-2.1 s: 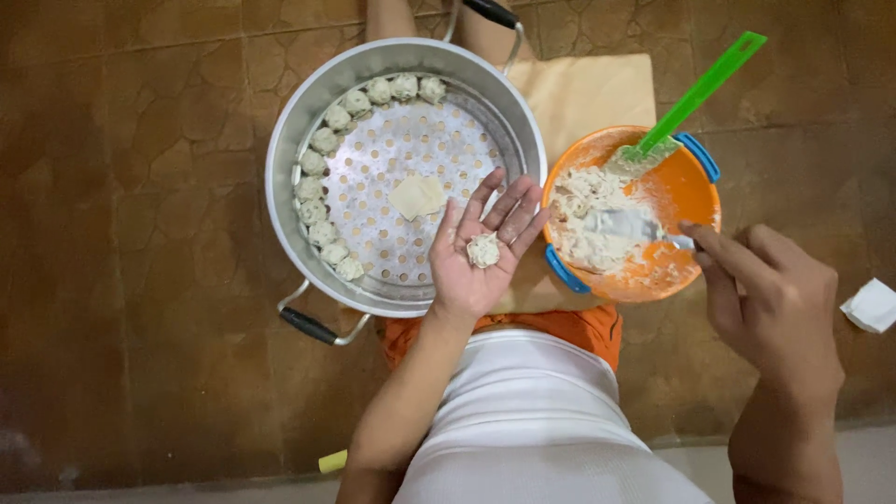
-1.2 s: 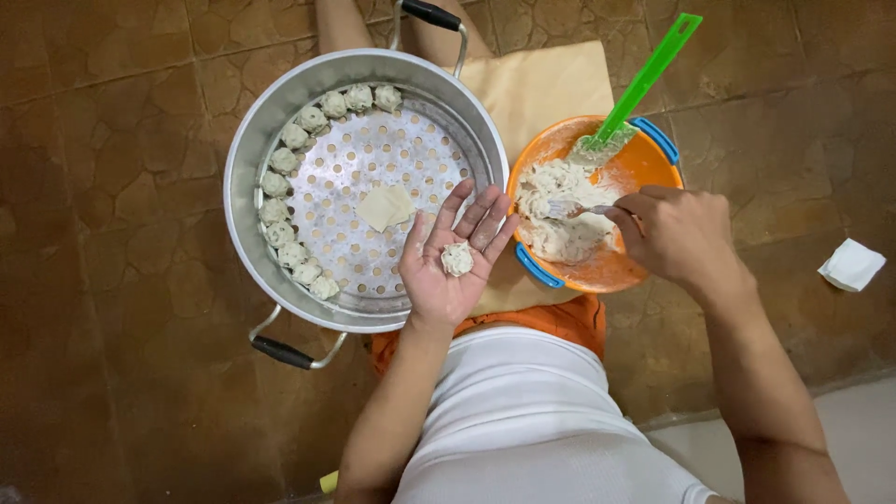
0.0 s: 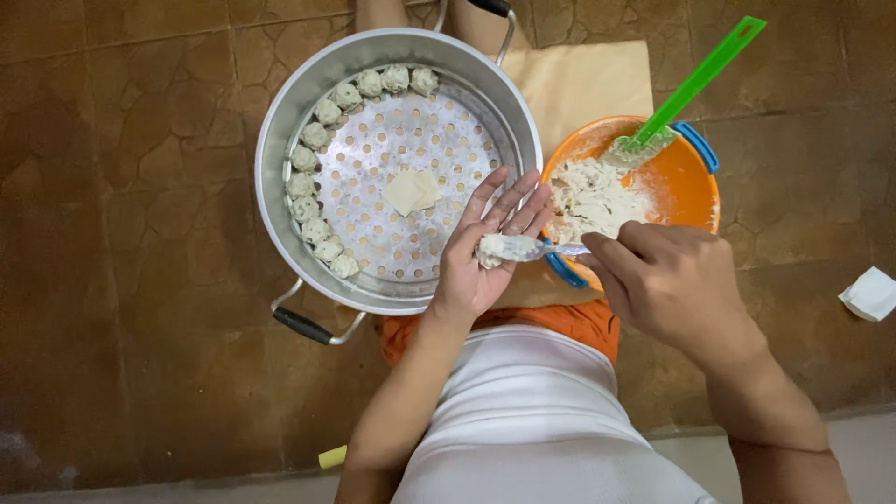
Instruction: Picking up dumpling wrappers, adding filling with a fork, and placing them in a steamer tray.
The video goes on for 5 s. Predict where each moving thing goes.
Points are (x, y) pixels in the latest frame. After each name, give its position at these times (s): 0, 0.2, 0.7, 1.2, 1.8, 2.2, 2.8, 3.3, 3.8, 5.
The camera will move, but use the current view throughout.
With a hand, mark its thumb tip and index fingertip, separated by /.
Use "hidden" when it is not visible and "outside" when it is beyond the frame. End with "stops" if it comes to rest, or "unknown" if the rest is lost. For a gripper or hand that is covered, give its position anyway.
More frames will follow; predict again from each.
left hand: (497, 215)/(507, 175) (498, 221)/(507, 176) (466, 203)/(492, 173) (483, 215)/(500, 176) (490, 210)/(505, 177) (498, 212)/(510, 179) (478, 201)/(507, 174) (492, 214)/(503, 175) (470, 205)/(495, 171) (482, 213)/(501, 175)
right hand: (586, 251)/(593, 247) (582, 252)/(600, 244) (596, 256)/(593, 237) (608, 249)/(593, 245) (625, 260)/(591, 239) (615, 249)/(591, 249) (614, 255)/(583, 243) (641, 258)/(587, 239) (650, 257)/(596, 240) (650, 259)/(591, 240)

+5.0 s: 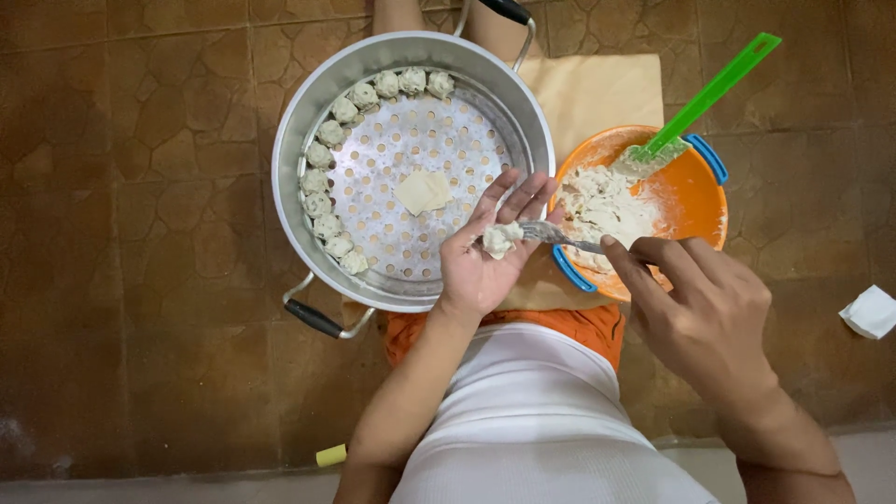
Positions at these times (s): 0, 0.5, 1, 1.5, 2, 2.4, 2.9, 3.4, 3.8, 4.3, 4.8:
metal fork: (582, 245) (579, 241) (587, 244) (597, 237) (599, 235) (576, 232) (581, 236) (570, 247) (583, 245) (589, 244) (581, 244)
left hand: (495, 213)/(516, 177) (488, 204)/(511, 176) (481, 204)/(510, 178) (475, 200)/(512, 180) (475, 199)/(513, 182) (471, 195)/(516, 182) (463, 199)/(505, 176) (495, 208)/(506, 174) (466, 192)/(515, 171) (495, 206)/(516, 169) (509, 218)/(522, 172)
right hand: (662, 263)/(604, 243) (656, 272)/(610, 244) (669, 252)/(624, 242) (671, 242)/(648, 245) (667, 239)/(637, 233) (641, 243)/(597, 227) (636, 243)/(591, 230) (638, 249)/(591, 239) (647, 250)/(595, 238) (656, 256)/(602, 237) (653, 266)/(603, 243)

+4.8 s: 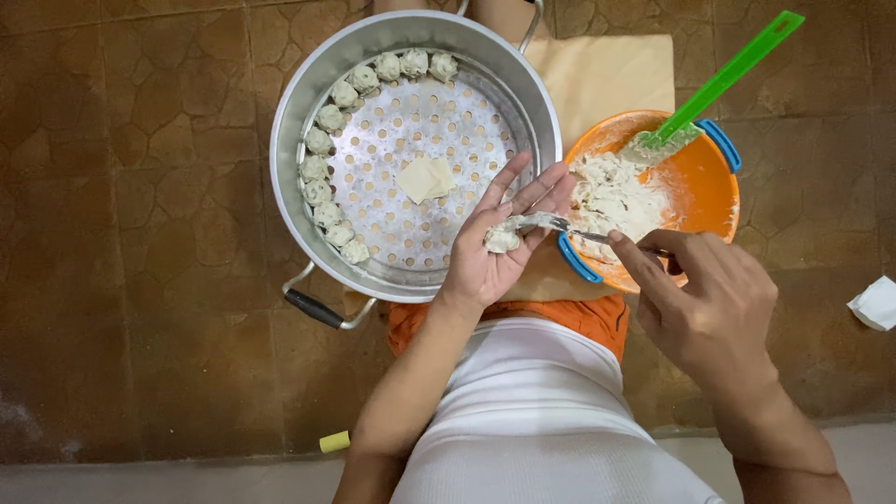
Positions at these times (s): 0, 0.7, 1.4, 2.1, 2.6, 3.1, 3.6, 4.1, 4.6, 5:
metal fork: (588, 235) (589, 240) (592, 247) (586, 242) (594, 243) (599, 245) (597, 248) (603, 241) (597, 240) (616, 239)
left hand: (514, 208)/(527, 159) (514, 203)/(533, 166) (520, 210)/(535, 167) (516, 208)/(527, 163) (480, 187)/(522, 159) (515, 217)/(526, 164) (495, 192)/(517, 156) (491, 192)/(519, 158) (511, 211)/(521, 161) (474, 185)/(510, 159)
right hand: (663, 259)/(611, 235) (664, 246)/(614, 232) (644, 242)/(621, 243) (657, 260)/(610, 240) (668, 255)/(618, 240) (668, 249)/(627, 241) (661, 249)/(632, 253) (656, 252)/(634, 240) (658, 245)/(623, 230) (684, 246)/(667, 238)

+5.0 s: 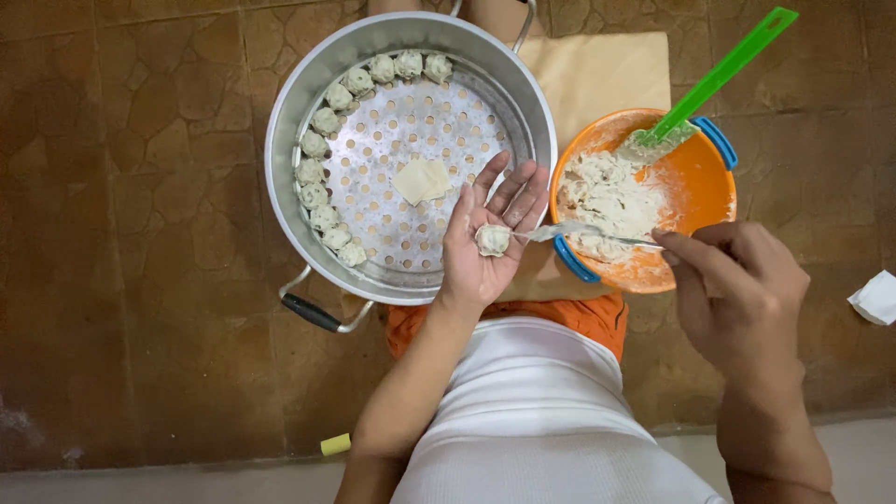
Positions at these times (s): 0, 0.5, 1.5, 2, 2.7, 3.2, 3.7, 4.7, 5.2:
metal fork: (610, 238) (766, 221) (768, 218) (777, 216) (791, 227) (832, 212) (802, 211) (686, 247) (650, 249)
filled dumpling: (491, 239) (500, 242) (551, 279) (543, 278) (543, 276) (545, 278) (546, 278) (561, 257) (551, 256)
left hand: (468, 185)/(504, 159) (477, 185)/(523, 167) (557, 234)/(569, 201) (549, 233)/(564, 199) (550, 231)/(567, 200) (551, 231)/(566, 200) (549, 232)/(568, 201) (567, 216)/(584, 171) (559, 212)/(565, 152)
right hand: (679, 244)/(661, 236) (795, 222)/(786, 235) (785, 218)/(781, 212) (802, 216)/(795, 207) (821, 239)/(827, 211) outside/(885, 238) (855, 232)/(842, 244) (721, 244)/(728, 240) (686, 233)/(681, 228)

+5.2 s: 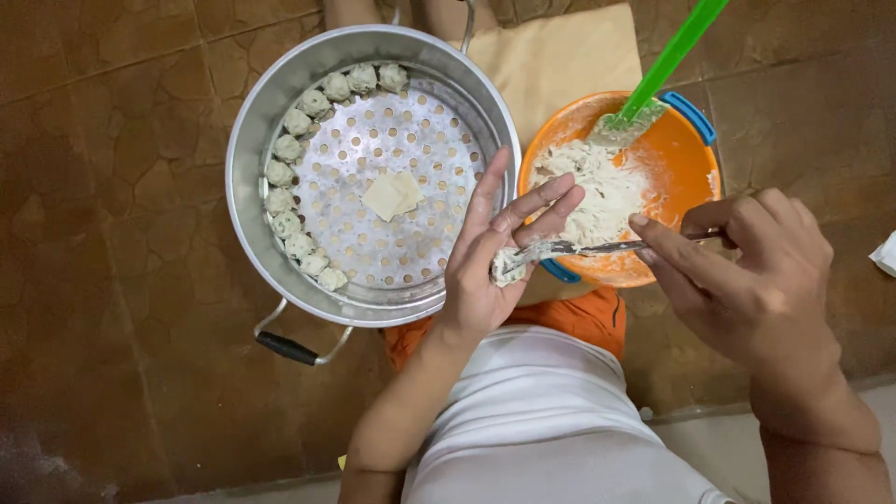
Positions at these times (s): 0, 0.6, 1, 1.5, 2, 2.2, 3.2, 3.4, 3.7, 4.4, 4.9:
metal fork: (609, 248) (603, 251) (609, 259) (603, 256) (586, 250) (595, 256) (604, 256) (587, 255) (574, 251) (560, 239) (559, 222)
filled dumpling: (508, 266) (500, 268) (490, 268) (478, 270) (474, 260) (470, 262) (463, 264) (463, 263) (457, 260) (438, 253) (435, 243)
left hand: (509, 221)/(510, 156) (492, 218)/(488, 153) (450, 224)/(467, 157) (431, 227)/(441, 164) (456, 209)/(463, 155) (452, 208)/(461, 153) (402, 205)/(456, 156) (381, 214)/(447, 151) (414, 189)/(458, 144) (416, 201)/(425, 154) (418, 195)/(427, 145)
right hand: (647, 227)/(637, 224) (639, 239)/(626, 229) (648, 249)/(657, 252) (636, 247)/(634, 243) (663, 243)/(630, 251) (650, 243)/(640, 253) (673, 235)/(642, 239) (653, 232)/(621, 238) (638, 229)/(611, 237) (605, 218)/(586, 221) (616, 199)/(598, 216)

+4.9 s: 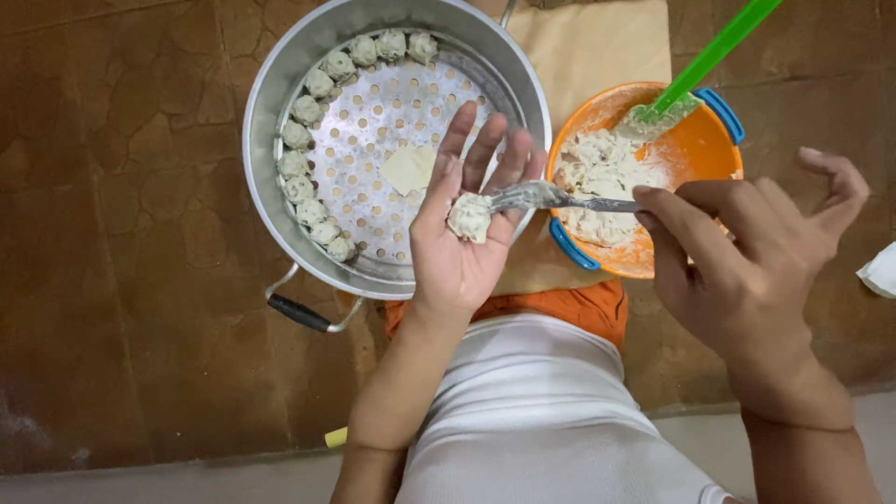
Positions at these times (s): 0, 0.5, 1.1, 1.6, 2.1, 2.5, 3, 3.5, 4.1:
metal fork: (599, 204) (596, 212) (600, 215) (600, 225) (614, 227) (598, 218) (601, 198) (588, 214) (587, 207)
left hand: (458, 165)/(471, 115) (433, 163)/(447, 111) (437, 171)/(445, 111) (451, 171)/(442, 105) (432, 158)/(440, 108) (442, 168)/(438, 112) (446, 164)/(450, 114) (403, 174)/(422, 111) (459, 155)/(490, 112)
right hand: (661, 185)/(641, 201) (650, 204)/(626, 188) (641, 206)/(619, 193) (665, 203)/(628, 209) (650, 228)/(650, 207) (631, 218)/(636, 204) (650, 195)/(644, 191) (639, 208)/(628, 213) (648, 207)/(613, 206)

